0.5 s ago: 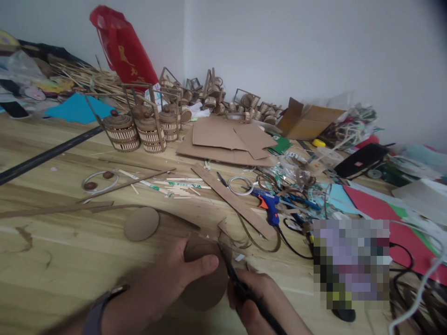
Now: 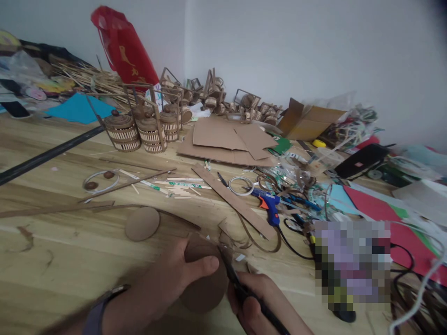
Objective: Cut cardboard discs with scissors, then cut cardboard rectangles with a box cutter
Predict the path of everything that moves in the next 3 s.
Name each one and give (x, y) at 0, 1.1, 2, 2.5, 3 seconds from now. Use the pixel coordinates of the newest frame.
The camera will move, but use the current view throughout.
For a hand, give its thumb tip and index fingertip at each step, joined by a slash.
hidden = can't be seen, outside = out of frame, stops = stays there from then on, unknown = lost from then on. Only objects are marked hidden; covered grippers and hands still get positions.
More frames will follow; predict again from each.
left hand: (219, 258)/(215, 248) (216, 257)/(210, 245) (217, 268)/(212, 250) (219, 268)/(213, 249) (218, 255)/(220, 240)
right hand: (246, 300)/(241, 315) (233, 293)/(243, 320) (234, 292)/(244, 320) unknown

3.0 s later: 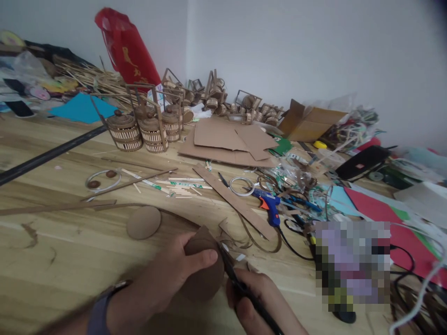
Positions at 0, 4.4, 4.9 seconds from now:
brown cardboard disc: (203, 266) (205, 275) (206, 275)
left hand: (219, 254)/(221, 239) (225, 260)/(223, 247) (222, 263)/(220, 245)

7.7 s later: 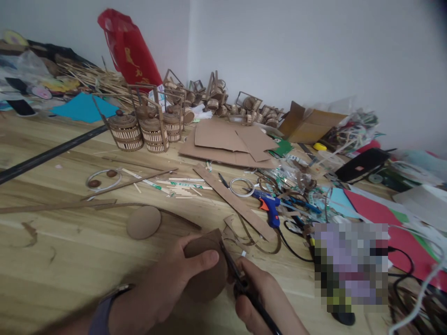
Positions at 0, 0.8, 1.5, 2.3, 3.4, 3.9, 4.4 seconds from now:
brown cardboard disc: (206, 268) (211, 285) (199, 252) (207, 268) (209, 274) stops
black scissors: (243, 286) (261, 283) (252, 282) (245, 283) (244, 286) stops
left hand: (223, 253)/(218, 242) (231, 265)/(230, 266) (212, 235)/(208, 232) (223, 254)/(223, 244) (224, 259)/(223, 252) (225, 260)/(225, 253) (223, 261)/(221, 255)
right hand: (220, 298)/(229, 288) (240, 276)/(237, 283) (245, 293)/(243, 303) (247, 296)/(233, 303) (248, 286)/(238, 313) (247, 286)/(242, 315) (246, 288)/(244, 314)

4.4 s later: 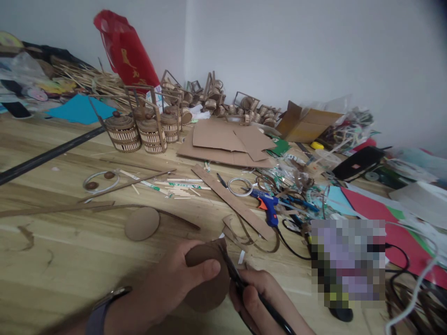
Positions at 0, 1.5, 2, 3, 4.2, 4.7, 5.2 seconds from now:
left hand: (221, 261)/(220, 255) (219, 256)/(212, 250) (220, 259)/(213, 249) (219, 259)/(213, 250) (218, 260)/(212, 251) (219, 256)/(217, 255) (222, 261)/(220, 261)
right hand: (243, 287)/(243, 313) (245, 302)/(224, 302) (242, 287)/(237, 310) (239, 292)/(240, 314) (239, 293)/(240, 314) (220, 300)/(230, 314) (232, 299)/(238, 312)

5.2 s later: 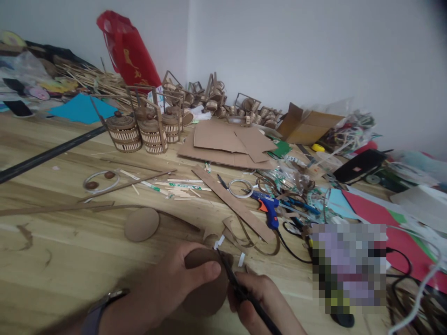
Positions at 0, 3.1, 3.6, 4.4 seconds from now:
left hand: (222, 264)/(220, 263) (220, 269)/(212, 256) (219, 260)/(212, 251) (222, 265)/(216, 261)

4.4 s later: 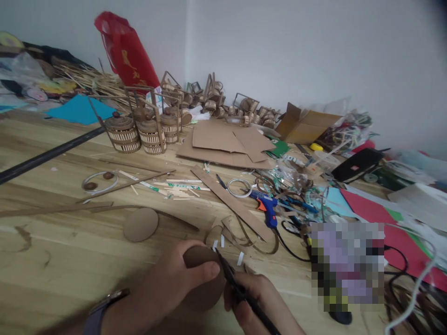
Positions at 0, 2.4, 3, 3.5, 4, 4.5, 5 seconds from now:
brown cardboard disc: (203, 278) (199, 283) (200, 283) (200, 282) (204, 267) (215, 276) (222, 275)
black scissors: (237, 290) (235, 294) (236, 295) (237, 296) (247, 283) (255, 288) (262, 287)
left hand: (220, 264)/(215, 260) (221, 279)/(216, 261) (222, 279)/(218, 266) (222, 278)/(216, 265) (215, 253)/(212, 245) (224, 263)/(217, 244) (230, 329)/(224, 238)

